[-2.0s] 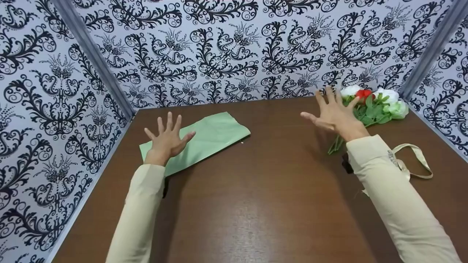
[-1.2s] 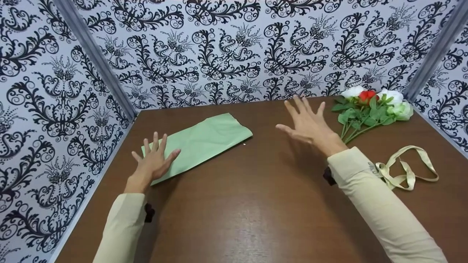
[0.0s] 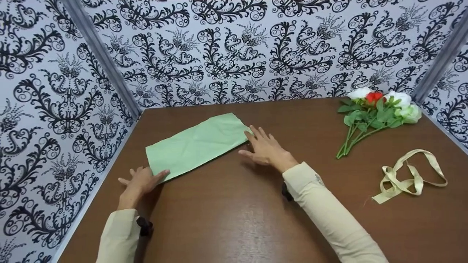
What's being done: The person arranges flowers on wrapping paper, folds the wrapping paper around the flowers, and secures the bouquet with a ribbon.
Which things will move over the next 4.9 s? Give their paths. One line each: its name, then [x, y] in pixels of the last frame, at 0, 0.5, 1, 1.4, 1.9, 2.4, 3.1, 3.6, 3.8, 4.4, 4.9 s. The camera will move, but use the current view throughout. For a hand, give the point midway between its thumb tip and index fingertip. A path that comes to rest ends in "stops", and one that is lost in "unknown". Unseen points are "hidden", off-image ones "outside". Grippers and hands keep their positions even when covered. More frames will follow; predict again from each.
green and cream wrapping paper: [200, 145] [198, 147] [202, 138] [216, 129] [229, 142] [241, 156] [248, 160] [250, 162] stops
left hand: [162, 175] [156, 172] [162, 163] [178, 163] [200, 175] [211, 189] unknown
right hand: [244, 143] [240, 149] [247, 142] [257, 128] [282, 105] [277, 148] [286, 161] [294, 168] [297, 169] [300, 161] [333, 129]

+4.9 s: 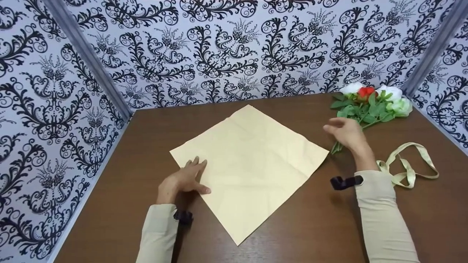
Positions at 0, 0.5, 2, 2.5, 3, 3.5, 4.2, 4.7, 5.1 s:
white rose: [374, 111] [374, 112] [365, 102] [345, 85] [308, 85] [277, 92] [241, 115] [238, 128] [235, 131]
right hand: [327, 126] [348, 132] [350, 128] [334, 119] [305, 123] [280, 134] [247, 149] [241, 157] [240, 160]

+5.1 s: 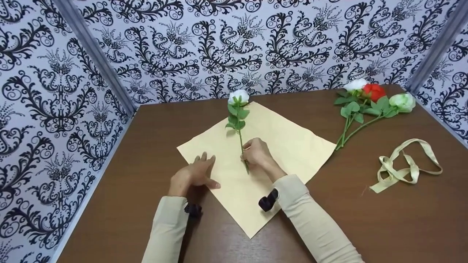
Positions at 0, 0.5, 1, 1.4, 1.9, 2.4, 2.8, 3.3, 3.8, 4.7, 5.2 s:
white rose: [351, 109] [351, 109] [351, 109] [351, 109] [351, 109] [351, 109] [351, 109] [352, 109] [337, 105] [309, 97] [279, 104]
right hand: [244, 155] [245, 156] [249, 150] [273, 136] [312, 129] [336, 131] [341, 135] [343, 143] unknown

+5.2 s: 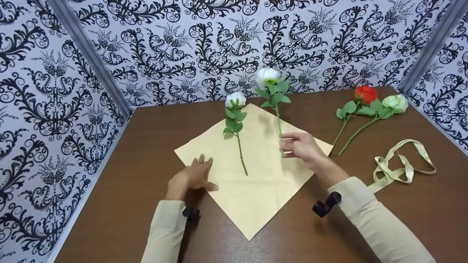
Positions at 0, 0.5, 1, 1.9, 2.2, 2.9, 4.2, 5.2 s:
white rose: [276, 106] [253, 112] [244, 119] [240, 123] stops
right hand: [282, 142] [261, 150] [252, 155] [249, 157] [250, 159] [266, 146] [328, 131] [335, 146]

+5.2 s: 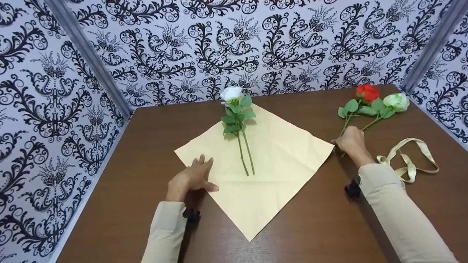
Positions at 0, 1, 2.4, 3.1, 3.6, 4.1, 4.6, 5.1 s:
red rose: [352, 111] [328, 109] [261, 119] [251, 127] stops
right hand: [336, 145] [328, 137] [267, 148] [256, 156] [256, 157] [263, 151] [294, 139] [328, 133]

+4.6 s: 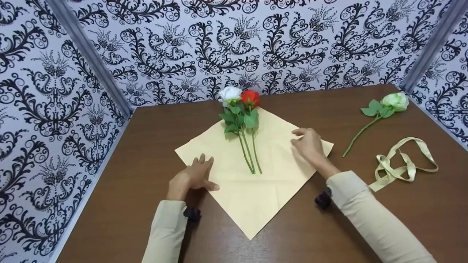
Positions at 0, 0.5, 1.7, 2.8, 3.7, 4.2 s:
pale green rose: [376, 118] [376, 118] [377, 119] [344, 107] [298, 107] [280, 114]
right hand: [294, 138] [329, 133] [350, 150] [342, 136] [305, 139] [285, 145]

